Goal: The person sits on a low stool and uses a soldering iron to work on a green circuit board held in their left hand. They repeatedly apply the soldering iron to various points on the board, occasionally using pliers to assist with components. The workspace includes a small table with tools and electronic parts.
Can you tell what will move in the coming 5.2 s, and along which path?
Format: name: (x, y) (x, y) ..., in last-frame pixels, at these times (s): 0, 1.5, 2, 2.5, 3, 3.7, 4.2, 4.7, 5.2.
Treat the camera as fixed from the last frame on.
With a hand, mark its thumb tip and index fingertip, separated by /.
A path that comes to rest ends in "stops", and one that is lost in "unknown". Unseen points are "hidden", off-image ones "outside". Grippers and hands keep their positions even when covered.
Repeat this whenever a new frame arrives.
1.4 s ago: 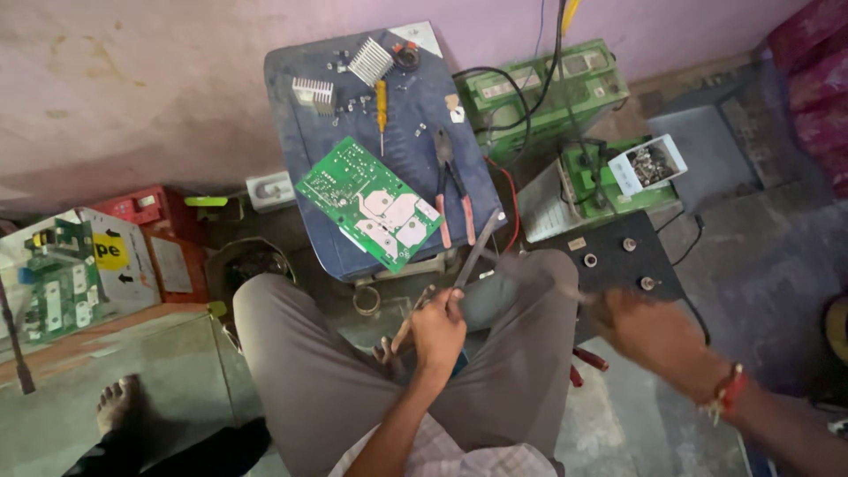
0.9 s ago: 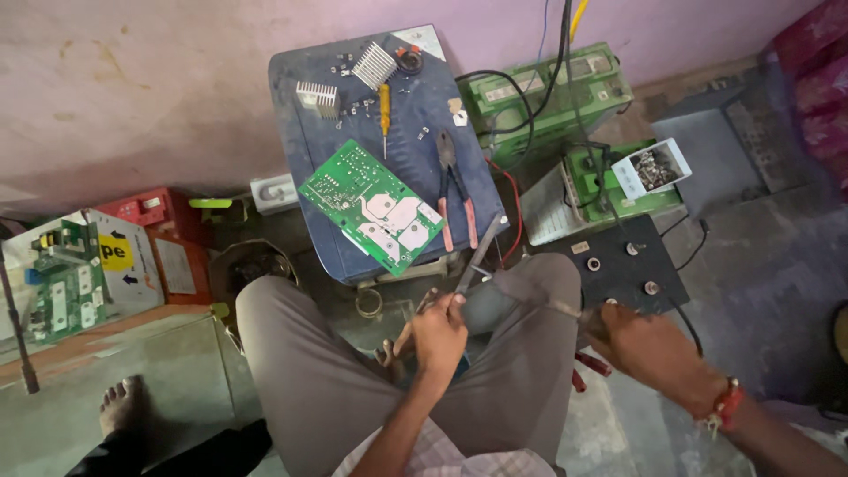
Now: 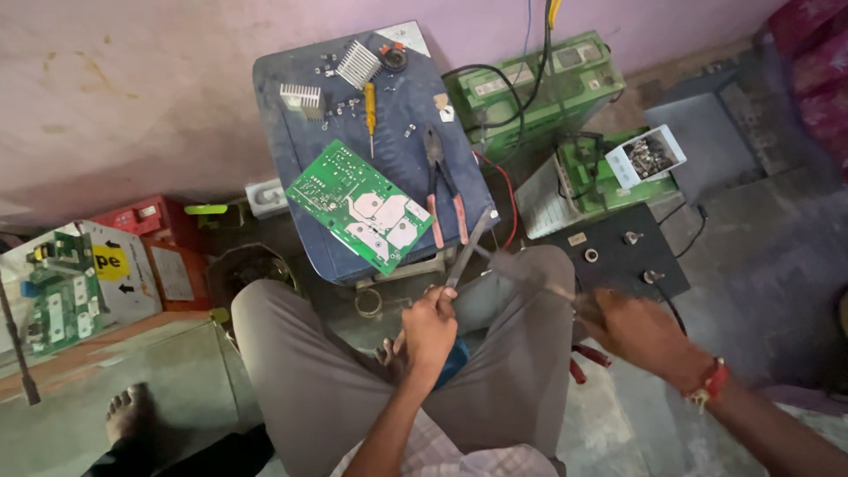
large soldering iron: (564, 295) (559, 313) (558, 318) (561, 313) (566, 298) (566, 306) (626, 334) (646, 318) (576, 293)
right hand: (580, 329)/(593, 310) (583, 337)/(601, 318) (577, 344)/(599, 327) (579, 342)/(597, 325) (581, 337)/(605, 323) (585, 333)/(603, 310) (673, 384)/(630, 377) (671, 357)/(641, 360) (592, 326)/(613, 303)

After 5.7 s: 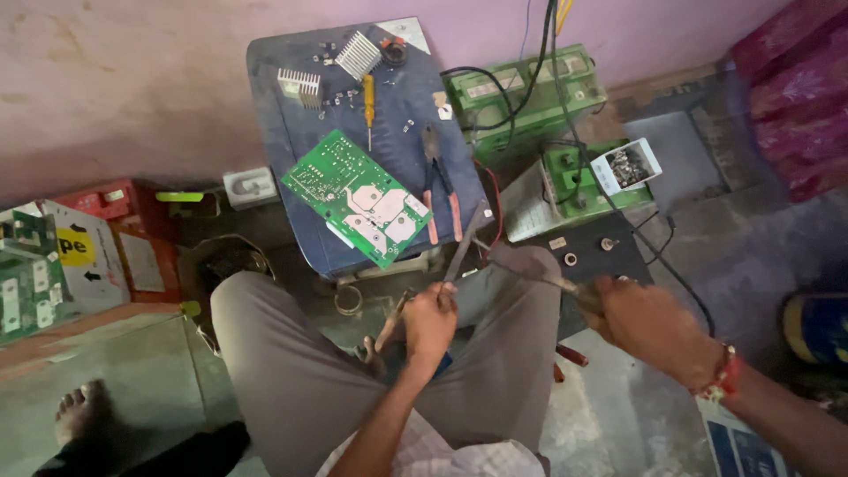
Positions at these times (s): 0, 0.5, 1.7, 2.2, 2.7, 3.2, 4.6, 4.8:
large soldering iron: (566, 285) (563, 281) (551, 300) (556, 298) (564, 286) (557, 290) (559, 292) (550, 308)
right hand: (588, 316)/(607, 294) (583, 313)/(603, 299) (576, 324)/(595, 311) (578, 326)/(598, 314) (582, 325)/(600, 308) (578, 326)/(600, 313) (580, 329)/(598, 311) (579, 333)/(593, 311)

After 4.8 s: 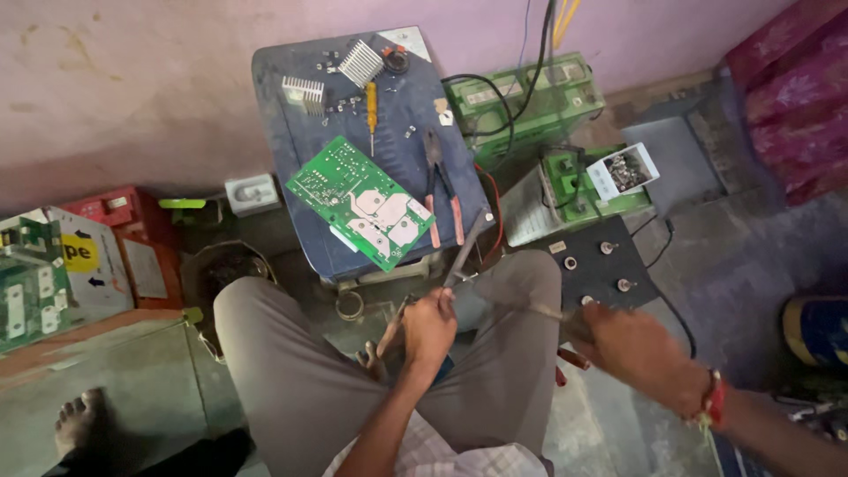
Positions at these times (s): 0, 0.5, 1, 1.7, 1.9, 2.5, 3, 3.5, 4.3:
large soldering iron: (547, 311) (545, 308) (556, 300) (547, 316) (546, 314) (544, 315) (553, 305) (556, 293) (548, 312)

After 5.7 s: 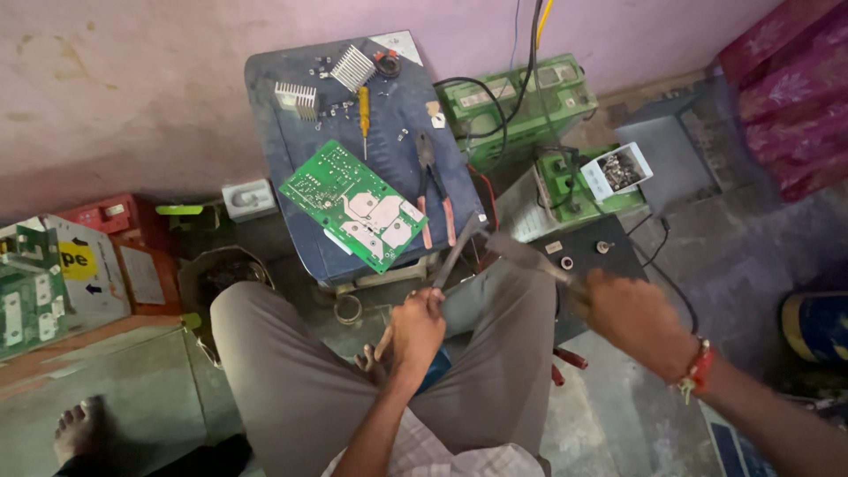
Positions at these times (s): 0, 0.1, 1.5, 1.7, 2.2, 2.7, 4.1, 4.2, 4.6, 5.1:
large soldering iron: (560, 276) (554, 287) (626, 329) (627, 326) (596, 289) (589, 304) (514, 291) (512, 294) (530, 310) (511, 307)
flat metal file: (453, 256) (456, 255) (466, 224) (465, 217) (460, 206) (454, 200) stops
left hand: (434, 293)/(438, 296) (434, 292)/(439, 295) (460, 267)/(468, 269) (459, 262)/(469, 262) (461, 246)/(471, 248) (468, 236)/(478, 244) (537, 347)/(538, 335) (542, 353)/(544, 342) (560, 371)/(569, 363) (543, 366)/(556, 356)
right hand: (575, 308)/(599, 299) (573, 310)/(598, 302) (654, 369)/(633, 366) (652, 364)/(622, 361) (597, 328)/(590, 321) (586, 341)/(582, 334) (520, 403)/(526, 352) (540, 396)/(544, 339) (558, 398)/(589, 331) (557, 396)/(585, 353)

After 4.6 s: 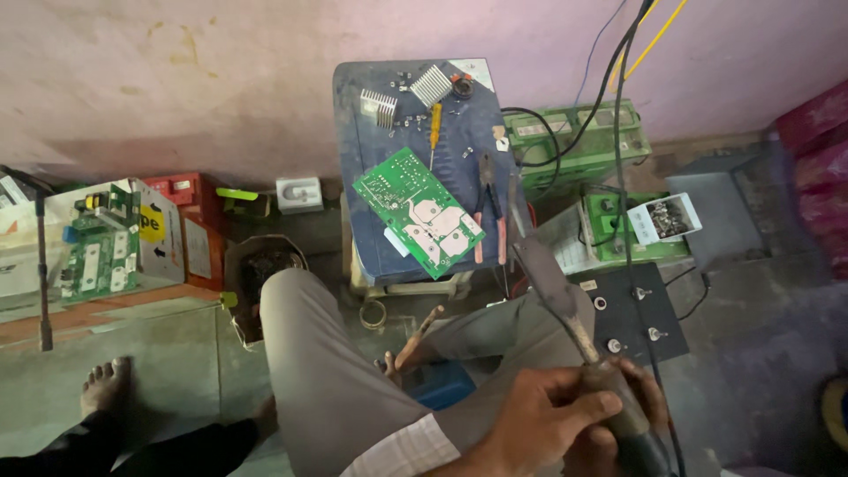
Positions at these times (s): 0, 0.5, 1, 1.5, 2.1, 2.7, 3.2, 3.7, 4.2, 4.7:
large soldering iron: (582, 338) (563, 332) (599, 337) (619, 318) (635, 279) (594, 278) (559, 327) (558, 339) (572, 327) (578, 329)
left hand: (609, 402)/(617, 396) (594, 394)/(605, 387) (572, 432)/(568, 446) outside/(469, 463) (384, 280)/(385, 282) (388, 309)/(399, 315) (396, 294)/(400, 289) (414, 263)/(416, 259) (419, 268)/(432, 270) (436, 272)/(445, 271)
right hand: (607, 427)/(638, 368) (602, 427)/(632, 389) (659, 407)/(638, 375) (689, 368)/(667, 358) (704, 328)/(688, 322) (677, 324)/(658, 305) (627, 366)/(641, 342) (625, 379)/(651, 368) (634, 360)/(648, 354) (642, 360)/(659, 356)

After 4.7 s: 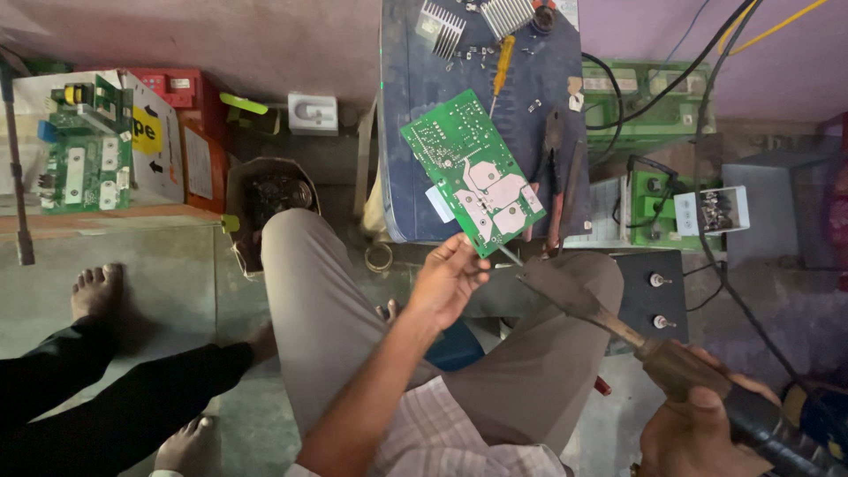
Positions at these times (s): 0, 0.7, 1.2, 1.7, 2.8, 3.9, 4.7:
large soldering iron: (623, 331) (629, 333) (691, 351) (688, 364) (707, 370) (703, 378) (801, 377)
pliers with pink handles: (549, 174) (549, 174) (549, 174) (549, 174) (559, 197) (550, 229) (490, 350)
left hand: (469, 240)/(479, 240) (465, 239)/(479, 241) (556, 288)/(561, 262) (558, 242)/(544, 240) (567, 267)/(560, 230) (540, 267)/(515, 260) (484, 386)/(482, 392)
right hand: (697, 384)/(711, 377) (722, 386)/(717, 362) (783, 422)/(781, 395) (776, 435)/(767, 414) (803, 444)/(764, 419) (815, 439)/(769, 416) outside

